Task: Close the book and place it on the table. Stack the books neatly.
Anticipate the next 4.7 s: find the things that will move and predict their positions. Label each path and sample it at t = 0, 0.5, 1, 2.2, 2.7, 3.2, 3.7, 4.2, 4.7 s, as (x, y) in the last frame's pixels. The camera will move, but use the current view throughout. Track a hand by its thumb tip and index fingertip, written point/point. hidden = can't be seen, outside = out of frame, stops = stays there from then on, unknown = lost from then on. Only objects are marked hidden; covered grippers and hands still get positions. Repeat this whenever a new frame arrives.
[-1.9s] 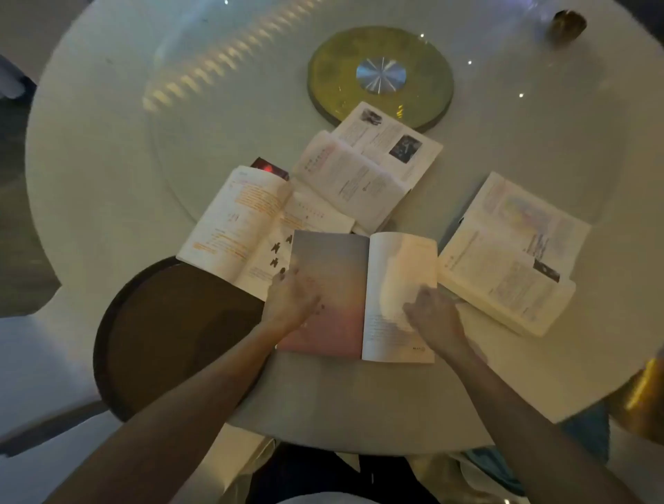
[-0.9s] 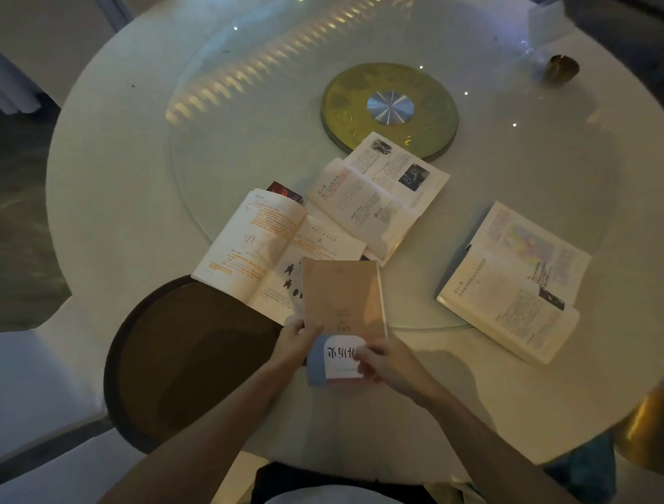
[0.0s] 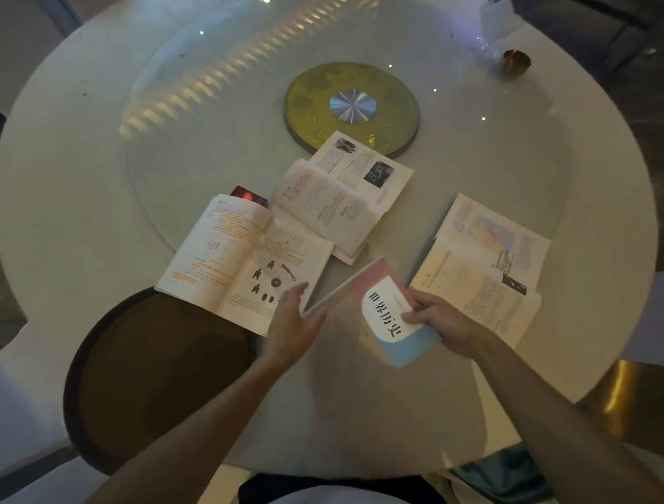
Chinese history book with golden cover picture: (483, 270) (483, 270) (483, 270) (476, 257) (477, 269) (451, 290) (372, 320) (367, 313) (367, 313)
left hand: (330, 306)/(314, 288) (336, 301)/(336, 308) (395, 269)/(382, 260) (478, 273)/(468, 285) (467, 274)/(462, 273) (418, 286)/(414, 283) (333, 320)/(334, 313) (265, 273)/(265, 268) (197, 251)/(167, 244)
right hand: (402, 318)/(388, 300) (388, 258)/(393, 254) (498, 271)/(498, 272) (532, 259)/(541, 249) (524, 283)/(531, 287) (483, 308)/(478, 301) (401, 320)/(401, 331) (382, 308)/(407, 292) (294, 302)/(295, 309)

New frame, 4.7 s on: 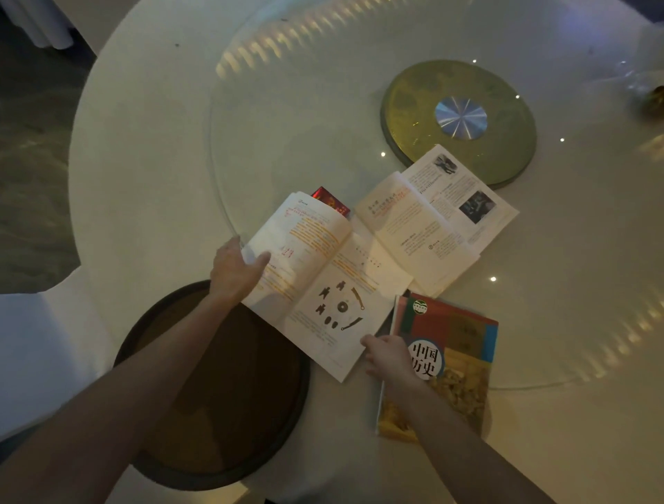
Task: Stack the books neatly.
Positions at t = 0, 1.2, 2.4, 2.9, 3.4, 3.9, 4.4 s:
Chinese history book with horse chariot cover: (316, 281) (330, 312) (392, 365) (378, 397) stops
world history book with warship cover: (434, 219) (434, 219) (434, 219) (432, 221) (430, 216) (463, 208) (461, 213)
left hand: (269, 255)/(238, 238) (313, 297)/(317, 294) (414, 335)/(386, 325) (406, 235)/(401, 245) (419, 225)/(398, 235) (470, 200)/(446, 192) (436, 205)/(440, 209)
right hand: (362, 338)/(362, 346) (362, 337)/(355, 342) (490, 364)/(496, 374) (509, 222)/(513, 212) (488, 210)/(501, 204) (497, 232)/(487, 229) (509, 219)/(479, 229)

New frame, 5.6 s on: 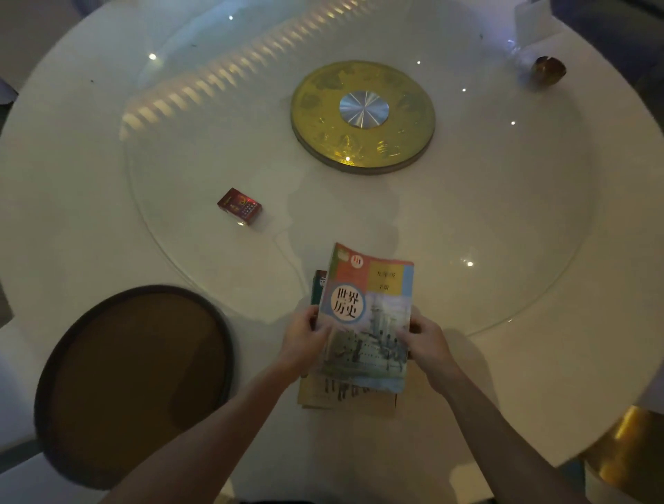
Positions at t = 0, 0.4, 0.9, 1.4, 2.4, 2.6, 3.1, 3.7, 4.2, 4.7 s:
world history book with warship cover: (365, 319) (357, 342) (353, 341) (356, 295) (351, 278) stops
left hand: (330, 326)/(330, 317) (319, 358)/(311, 344) (319, 359)/(320, 356) (319, 305)/(319, 309) (318, 291)/(315, 295) (317, 291)/(318, 285) (350, 224)/(347, 209) (358, 223)/(350, 230) (314, 245)/(309, 258) (302, 270)/(293, 271)
right hand: (397, 327)/(390, 327) (393, 349)/(397, 343) (392, 353)/(388, 375) (394, 305)/(386, 311) (384, 273)/(378, 283) (383, 278)/(377, 282) (348, 364)/(343, 357) (357, 378)/(347, 359) (398, 285)/(395, 293) (380, 260)/(385, 266)

